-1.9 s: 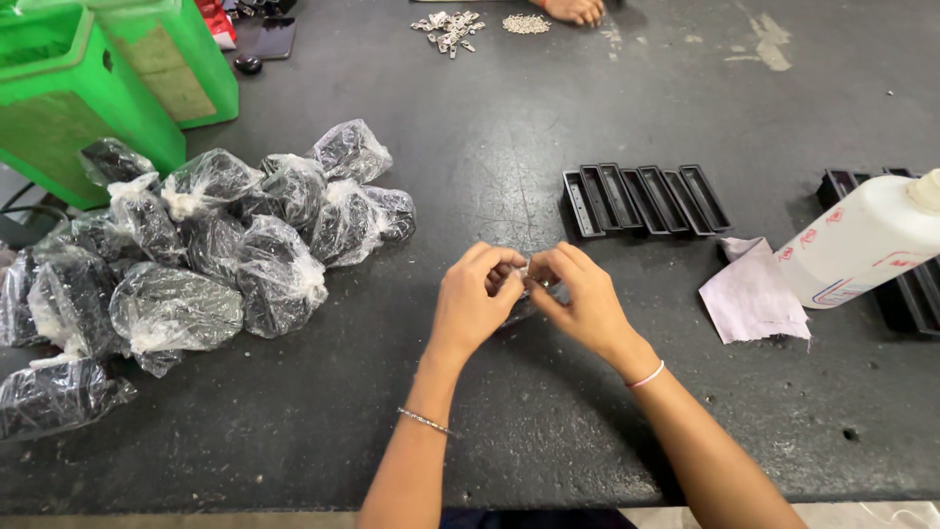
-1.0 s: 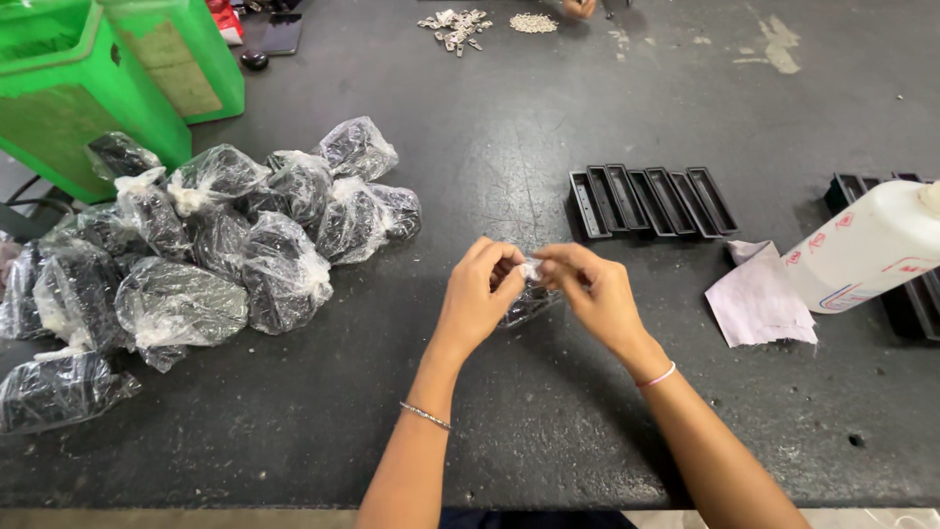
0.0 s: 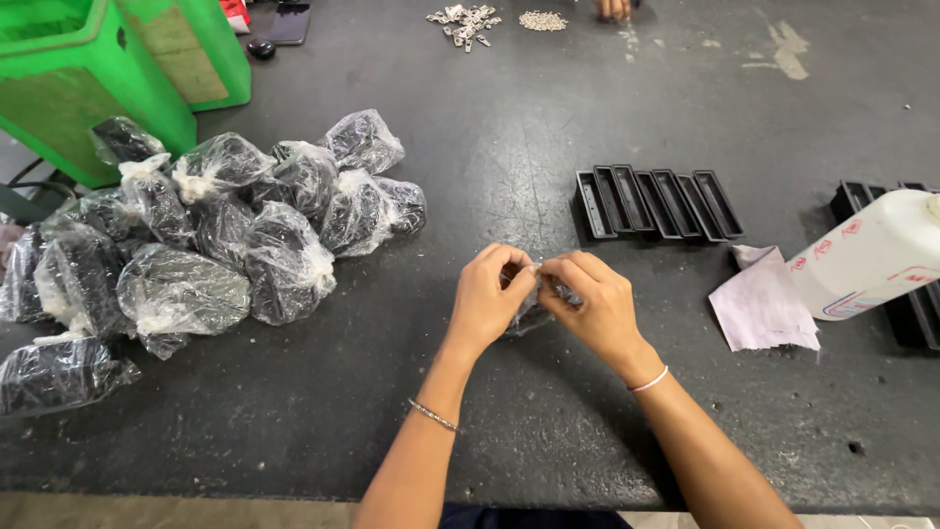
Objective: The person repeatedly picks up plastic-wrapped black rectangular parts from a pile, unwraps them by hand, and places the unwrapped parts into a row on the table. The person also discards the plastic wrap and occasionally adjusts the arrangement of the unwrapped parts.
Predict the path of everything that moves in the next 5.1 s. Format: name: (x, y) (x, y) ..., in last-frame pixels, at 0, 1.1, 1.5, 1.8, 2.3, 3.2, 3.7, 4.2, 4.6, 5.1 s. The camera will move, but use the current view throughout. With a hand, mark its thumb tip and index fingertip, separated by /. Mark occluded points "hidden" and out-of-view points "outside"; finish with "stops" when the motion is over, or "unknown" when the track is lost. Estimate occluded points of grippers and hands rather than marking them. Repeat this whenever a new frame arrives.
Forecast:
clear plastic bag: (530, 301) (531, 303) (522, 290) (520, 286) (533, 285) (523, 320) (527, 322) (510, 281) (514, 299) (517, 279)
black rectangular part: hidden (537, 309) (525, 296) (523, 293) (530, 300) (526, 350) (526, 341) (513, 297) (515, 311) (513, 295)
black rectangular part: hidden (527, 322) (516, 309) (514, 306) (527, 318) (510, 355) (507, 345) (495, 300) (499, 316) (498, 297)
left hand: (530, 269)/(527, 268) (529, 280)/(513, 258) (487, 258)/(473, 252) (495, 255)/(481, 245) (516, 248)/(515, 240) (531, 252)/(535, 244) (540, 295)/(522, 270) (473, 246)/(461, 241) (521, 272)/(512, 252) (476, 245)/(468, 236)
right hand: (544, 283)/(547, 267) (547, 278)/(553, 270) (559, 268)/(570, 268) (553, 264)/(560, 261) (572, 253)/(559, 254) (526, 299)/(521, 278) (547, 276)/(543, 274) (565, 258)/(571, 260) (543, 280)/(547, 256) (584, 255)/(589, 245)

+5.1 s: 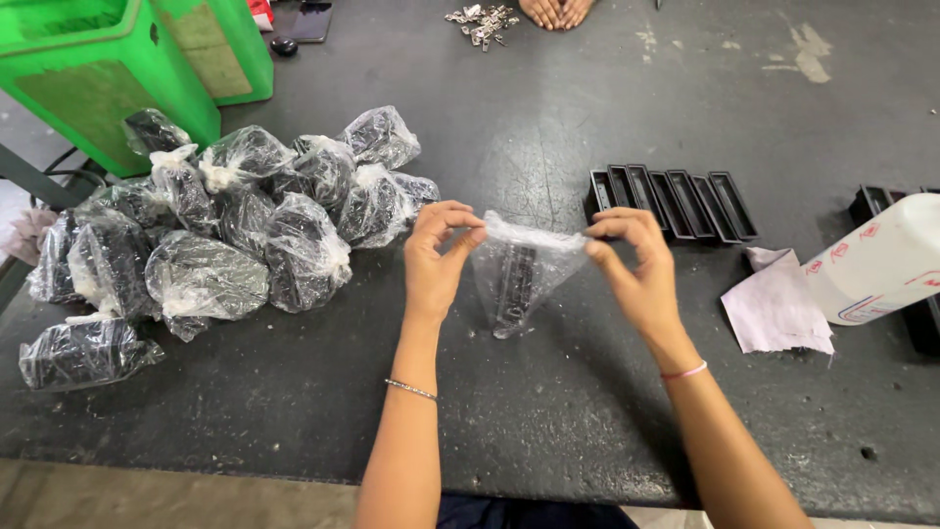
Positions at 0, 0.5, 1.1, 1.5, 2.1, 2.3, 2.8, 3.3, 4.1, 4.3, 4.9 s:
clear plastic bag: (524, 267) (499, 277) (493, 289) (457, 289) (469, 258) (474, 262) (463, 258) (480, 272) (419, 230) (414, 221) (493, 283)
black rectangular part: (520, 284) (492, 283) (455, 308) (455, 308) (441, 280) (443, 281) (436, 272) (458, 290) (563, 279) (550, 309) (558, 309)
black rectangular part: (505, 285) (477, 284) (443, 309) (443, 309) (421, 281) (422, 276) (415, 275) (431, 288) (380, 274) (387, 278) (449, 291)
left hand: (486, 233)/(478, 225) (480, 242)/(471, 230) (441, 241)/(434, 236) (433, 237)/(429, 238) (425, 237)/(444, 243) (434, 238)/(446, 239) (431, 239)/(411, 241) (453, 260)/(435, 251) (354, 229)/(353, 233) (348, 231)/(367, 237) (435, 235)/(450, 248)
right hand: (591, 246)/(596, 236) (533, 239)/(524, 230) (520, 250)/(507, 233) (464, 306)/(444, 234) (470, 267)/(472, 237) (468, 264)/(476, 239) (461, 272)/(468, 209) (481, 272)/(484, 241) (573, 308)/(592, 304) (556, 350)/(573, 328) (562, 304)/(552, 281)

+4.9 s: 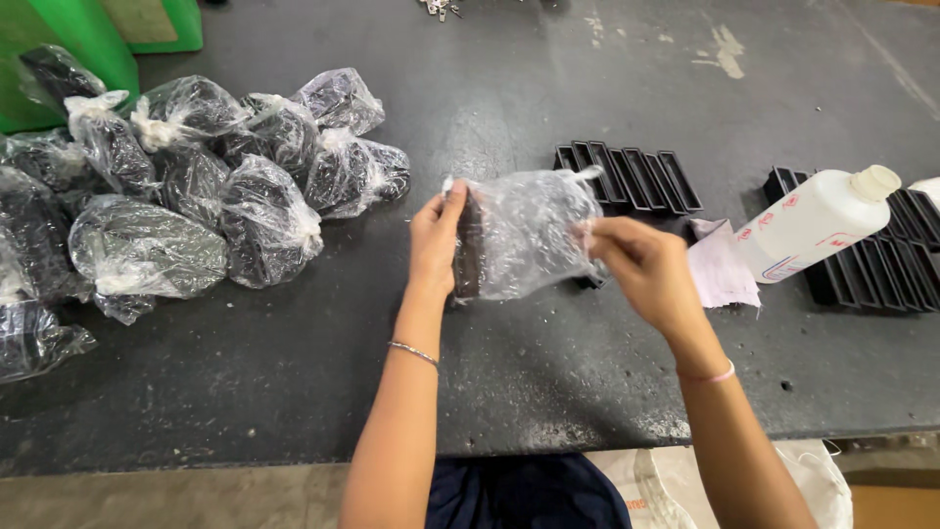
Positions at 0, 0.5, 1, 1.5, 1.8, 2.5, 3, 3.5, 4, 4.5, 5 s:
clear plastic bag: (521, 232) (534, 260) (519, 263) (428, 234) (436, 236) (510, 345) (660, 439) outside hidden hidden hidden
black rectangular part: (468, 244) (487, 270) (505, 264) (553, 281) (561, 291) (561, 291) (561, 291) (561, 291) (561, 291) (569, 279) (518, 253)
left hand: (459, 188)/(471, 202) (500, 206)/(499, 204) (472, 198)/(465, 197) (350, 196)/(340, 195) (356, 188)/(347, 188) (498, 308)/(498, 296) (580, 421)/(621, 395) (525, 286)/(542, 258) (451, 199)/(455, 193) (464, 200)/(464, 201) (524, 239)/(494, 214)
right hand: (596, 245)/(584, 225) (520, 262)/(516, 226) (503, 286)/(504, 240) (567, 302)/(585, 289) (563, 330)/(599, 289) (575, 365)/(555, 343) (690, 481)/(674, 420) outside/(843, 528) (926, 468)/(909, 457) (601, 340)/(602, 311) (537, 269)/(535, 256)

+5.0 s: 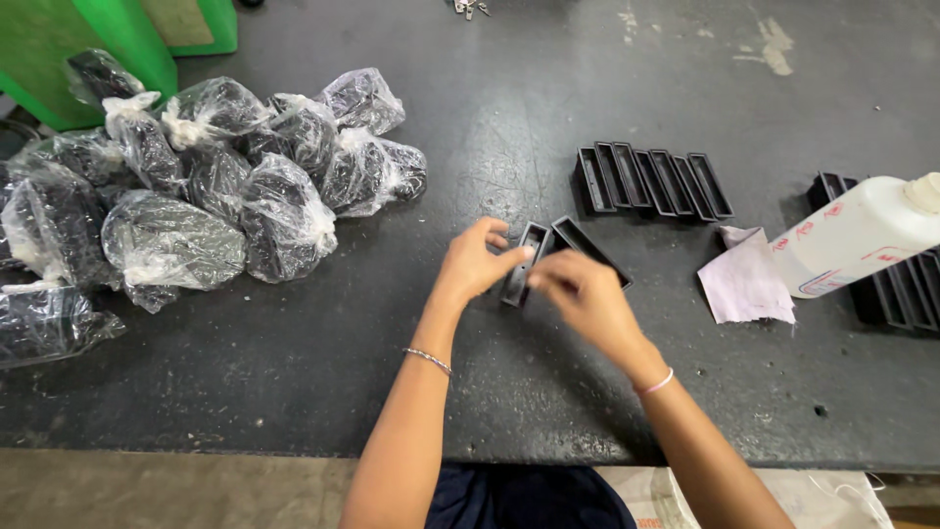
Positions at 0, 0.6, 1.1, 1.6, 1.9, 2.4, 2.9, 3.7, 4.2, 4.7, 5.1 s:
black rectangular part: (524, 264) (557, 224) (578, 240) (575, 240) (564, 237) (558, 233) (569, 235) (576, 228) (541, 217) (517, 230) (521, 231)
left hand: (529, 251)/(500, 224) (551, 245)/(549, 213) (571, 267)/(578, 229) (567, 265)/(573, 229) (560, 258)/(558, 227) (555, 252)/(556, 227) (556, 254)/(569, 219) (569, 249)/(568, 184) (538, 239)/(516, 177) (490, 207)/(481, 211) (502, 231)/(500, 226)
right hand: (537, 285)/(536, 271) (601, 215)/(597, 204) (605, 225)/(607, 223) (604, 227)/(604, 222) (609, 230)/(598, 217) (610, 229)/(598, 218) (607, 228)/(604, 230) (590, 241)/(613, 214) (614, 230)/(620, 214) (623, 228)/(626, 218) (629, 229)/(632, 221)

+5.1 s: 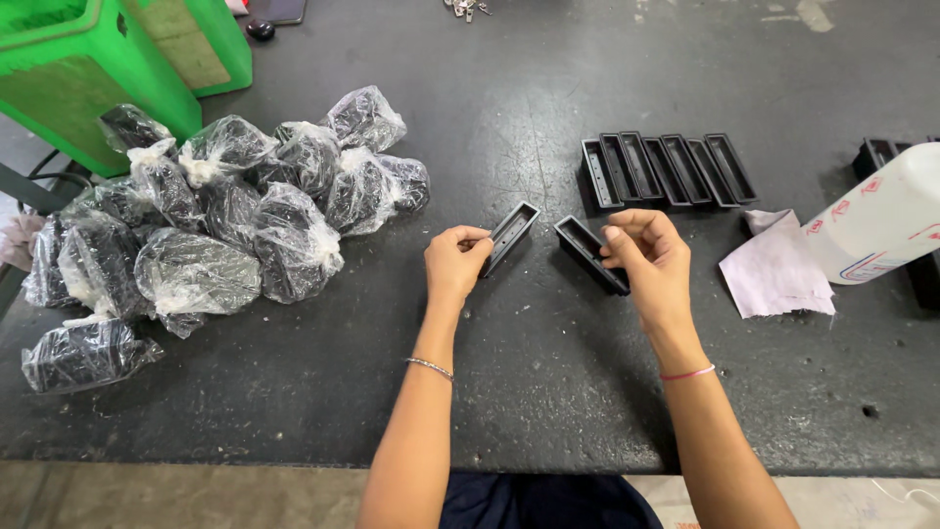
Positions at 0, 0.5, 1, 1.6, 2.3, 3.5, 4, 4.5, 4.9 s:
black rectangular part: (507, 238) (505, 240) (507, 218) (512, 198) (487, 236) (481, 246) (480, 247) (487, 249) (487, 254)
left hand: (487, 241)/(486, 234) (443, 215)/(443, 228) (488, 241)/(482, 213) (504, 225)/(482, 190) (462, 192)/(495, 180) (461, 204)/(494, 196) (459, 206)/(493, 201) (454, 205)/(484, 201) (450, 214)/(472, 203)
right hand: (611, 230)/(614, 221) (621, 228)/(625, 220) (581, 271)/(598, 234) (593, 265)/(604, 231) (573, 247)/(574, 210) (535, 339)/(508, 336) (540, 333)/(516, 328) (504, 325)/(488, 299) (498, 319)/(495, 301)

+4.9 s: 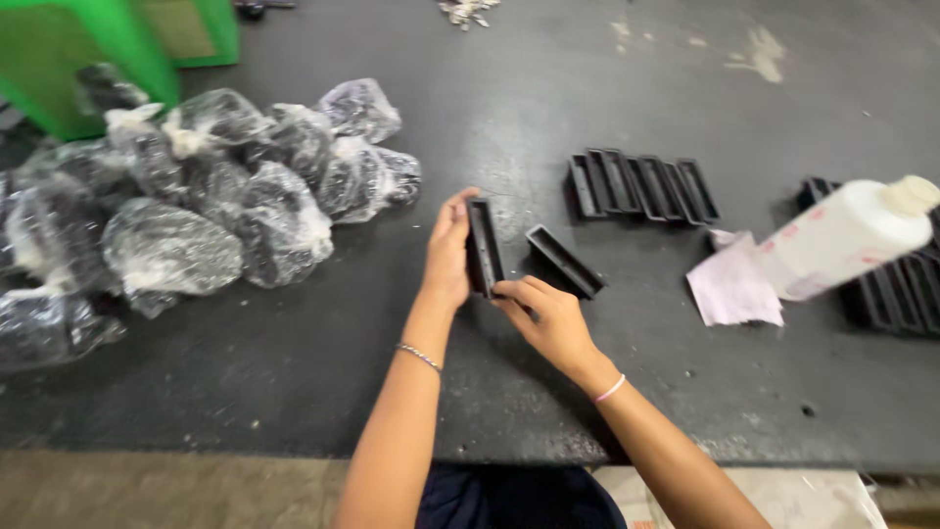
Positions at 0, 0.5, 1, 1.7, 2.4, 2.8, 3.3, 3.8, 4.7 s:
black rectangular part: (564, 262) (564, 262) (564, 262) (559, 261) (575, 175) stops
black rectangular part: (485, 247) (508, 304) (501, 301) (501, 301) (501, 301) (521, 273) (604, 222) (649, 246) (649, 246)
knotted plastic bag of black parts: (285, 225) (285, 225) (285, 225) (285, 225) (285, 225) (285, 225) (285, 225) (285, 225) (320, 213)
left hand: (457, 203)/(477, 195) (424, 193)/(443, 194) (434, 204)/(429, 198) (420, 208)/(416, 193) (419, 203)/(417, 190) (434, 205)/(430, 191) (450, 188)/(449, 180) (457, 190)/(460, 183) (361, 250)/(345, 209)
right hand: (501, 303)/(499, 286) (559, 350)/(541, 334) (590, 346)/(588, 333) (565, 299)/(564, 280) (508, 224)/(522, 204) (529, 302)/(526, 241) (569, 228)/(576, 188) (534, 244)/(526, 225) (554, 266)/(545, 255)

